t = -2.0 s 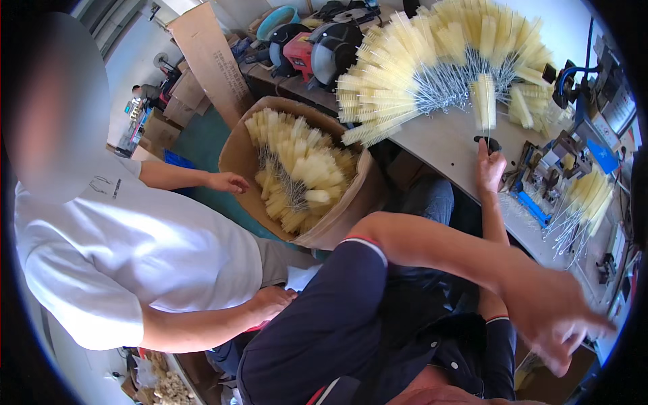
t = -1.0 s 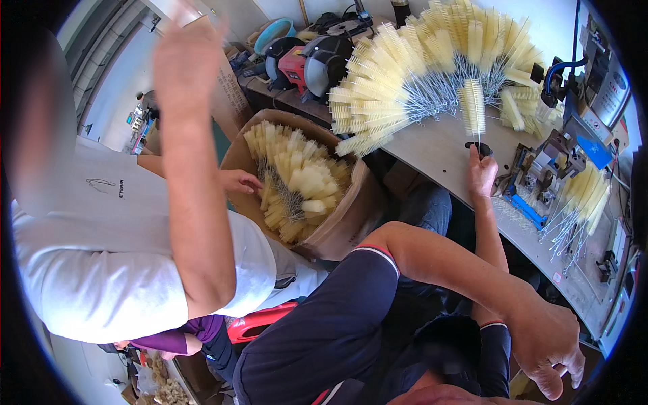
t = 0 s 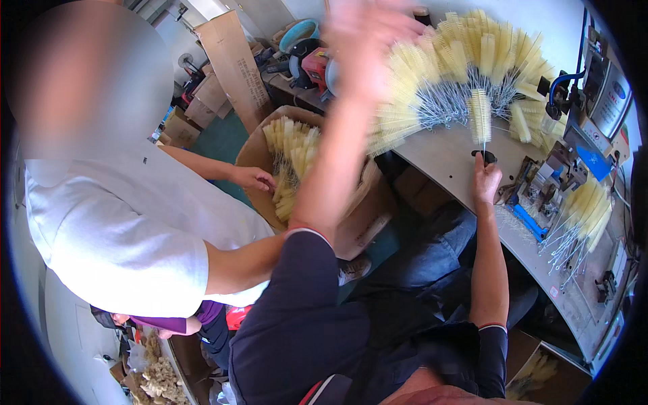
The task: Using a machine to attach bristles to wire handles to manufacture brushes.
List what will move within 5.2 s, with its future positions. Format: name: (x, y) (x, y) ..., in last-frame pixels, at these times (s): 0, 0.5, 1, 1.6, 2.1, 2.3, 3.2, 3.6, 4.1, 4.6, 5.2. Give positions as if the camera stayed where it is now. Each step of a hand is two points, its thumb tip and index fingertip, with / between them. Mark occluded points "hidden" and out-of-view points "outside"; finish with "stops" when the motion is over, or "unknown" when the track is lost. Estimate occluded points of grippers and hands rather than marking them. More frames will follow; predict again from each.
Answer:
small black hand tool: (487, 156) (492, 161) (483, 137) (449, 98) (445, 104) (446, 101) hidden hidden hidden hidden hidden
pair of yellow wire-handled brushes: (480, 118) (490, 123) (478, 101) (443, 74) (439, 79) (436, 83) hidden hidden hidden hidden hidden
large bunch of yellow wire-handled brushes: hidden hidden hidden (410, 85) (411, 85) (409, 87) (412, 89) (412, 88) (417, 85) (425, 81) (423, 82)
left hand: (388, 28)/(377, 8) (353, 70)/(359, 69) (421, 145)/(419, 140) (422, 133)/(425, 131) (423, 126)/(425, 121) (424, 128)/(422, 118) (451, 182)/(453, 169) (428, 152)/(424, 135) (428, 143)/(417, 119) (429, 144)/(423, 125) (411, 146)/(412, 138)
right hand: (478, 154)/(481, 171) (482, 152)/(482, 172) (473, 133)/(471, 147) (436, 99)/(442, 110) (426, 120)/(438, 112) (426, 120)/(440, 114) (431, 119)/(446, 111) (432, 118)/(443, 100) (427, 115)/(441, 106) (435, 109)/(443, 104) (432, 110)/(443, 102)

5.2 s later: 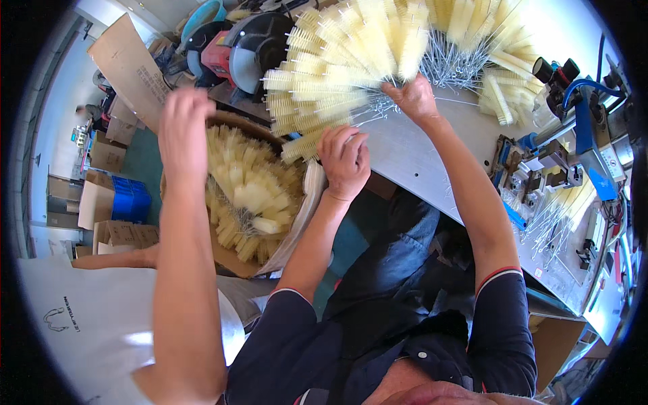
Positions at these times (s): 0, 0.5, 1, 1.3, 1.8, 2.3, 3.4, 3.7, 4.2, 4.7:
large bunch of yellow wire-handled brushes: (367, 53) (367, 53) (360, 54) (367, 56) (367, 46) (424, 42) (439, 27) (427, 33) (385, 46) (363, 41)
left hand: (362, 143)/(365, 134) (317, 94)/(307, 105) (348, 161)/(345, 159) (386, 140)/(384, 119) (382, 126)/(384, 101) (387, 117)/(382, 89) (389, 117)/(384, 85) (393, 121)/(383, 88) (402, 119)/(384, 90) (390, 113)/(386, 95)
right hand: (382, 87)/(394, 74) (385, 85)/(396, 70) (380, 87)/(390, 72) (384, 86)/(398, 79) (387, 82)/(398, 80) (400, 73)/(407, 58) (405, 52)/(412, 41) (394, 64)/(401, 46) (383, 81)/(383, 61) (377, 76)/(389, 72)

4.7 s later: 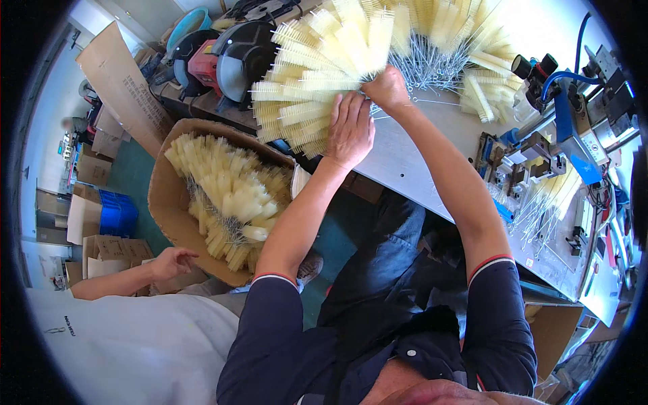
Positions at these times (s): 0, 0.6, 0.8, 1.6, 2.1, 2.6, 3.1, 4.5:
large bunch of yellow wire-handled brushes: (344, 49) (347, 38) (354, 30) (349, 41) (350, 17) outside (442, 102) (396, 99)
left hand: (373, 118)/(368, 101) (373, 120)/(372, 94) (372, 119)/(366, 89) (381, 112)/(376, 87) (386, 111)/(382, 82) (383, 111)/(382, 88) (446, 157)/(436, 118) (428, 144)/(423, 129)
right hand: (359, 82)/(370, 78) (372, 76)/(383, 75) (377, 69)/(387, 68) (369, 77)/(385, 72) (400, 41)/(408, 38) (433, 52)/(438, 43) (416, 135)/(423, 117) (406, 170)/(414, 147)

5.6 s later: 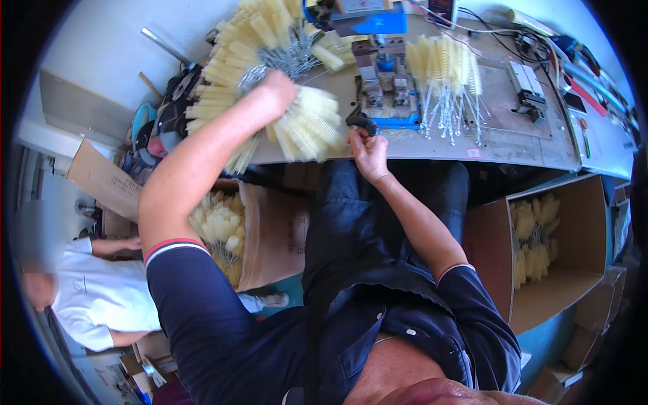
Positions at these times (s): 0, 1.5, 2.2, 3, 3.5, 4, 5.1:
small black hand tool: (360, 123) (497, 89) (455, 82) (457, 79) (473, 76) (478, 75) (392, 100)
large bunch of yellow wire-handled brushes: (302, 119) (287, 96) (278, 100) (284, 96) (283, 95) (283, 96) (300, 114)
left hand: (275, 98)/(273, 98) (322, 114)/(323, 110) (313, 118)/(313, 115) (317, 115)/(318, 113) (318, 116)/(318, 113) (321, 116)/(319, 113) (337, 139)/(338, 132)
right hand: (353, 132)/(352, 143) (471, 88)/(491, 99) (419, 88)/(454, 85) (434, 92)/(451, 91) (460, 90)/(468, 88) (446, 82)/(474, 85) (374, 90)/(365, 110)

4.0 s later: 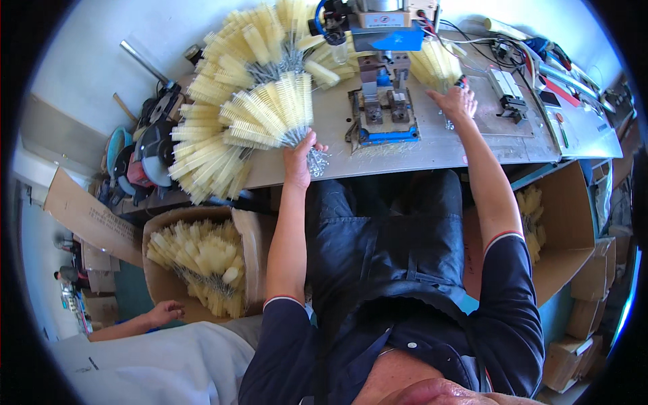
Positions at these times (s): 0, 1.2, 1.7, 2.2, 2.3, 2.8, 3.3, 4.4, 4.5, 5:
small black hand tool: (461, 84) (398, 115) (402, 139) (395, 130) (402, 130) (406, 136) (402, 137) (399, 130) stops
large bunch of yellow wire-handled brushes: (273, 115) (294, 133) (269, 115) (263, 124) (264, 126) (272, 122) (264, 119) (250, 124) (247, 123) (241, 119)
single yellow wire-handled brush: hidden (395, 97) (387, 126) (379, 118) (388, 117) (394, 123) (390, 124) (386, 119) stops
left hand: (314, 134)/(311, 131) (336, 157)/(334, 150) (311, 131)/(309, 129) (306, 135)/(304, 133) (305, 133)/(303, 132) (305, 133)/(299, 130) (300, 130)/(287, 126) (294, 122)/(286, 121) (290, 123)/(283, 121) (288, 124)/(283, 122)
right hand: (431, 93)/(456, 93) (380, 105)/(369, 126) (389, 131)/(387, 149) (382, 122)/(379, 143) (389, 123)/(386, 149) (394, 131)/(393, 159) (390, 131)/(390, 158) (383, 128)/(385, 148) stops

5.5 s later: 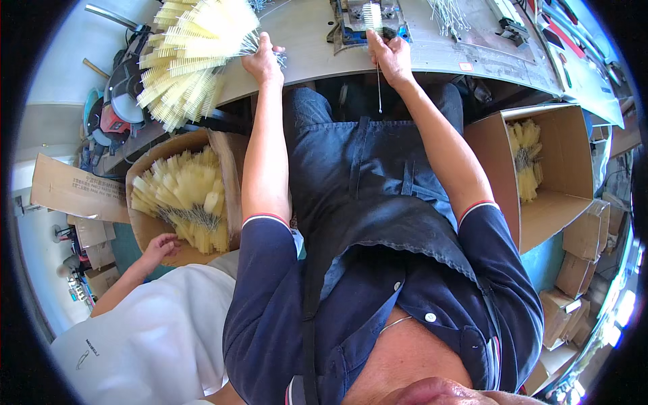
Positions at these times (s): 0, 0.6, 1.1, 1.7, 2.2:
large bunch of yellow wire-handled brushes: (211, 34) (212, 34) (211, 32) (225, 18) outside

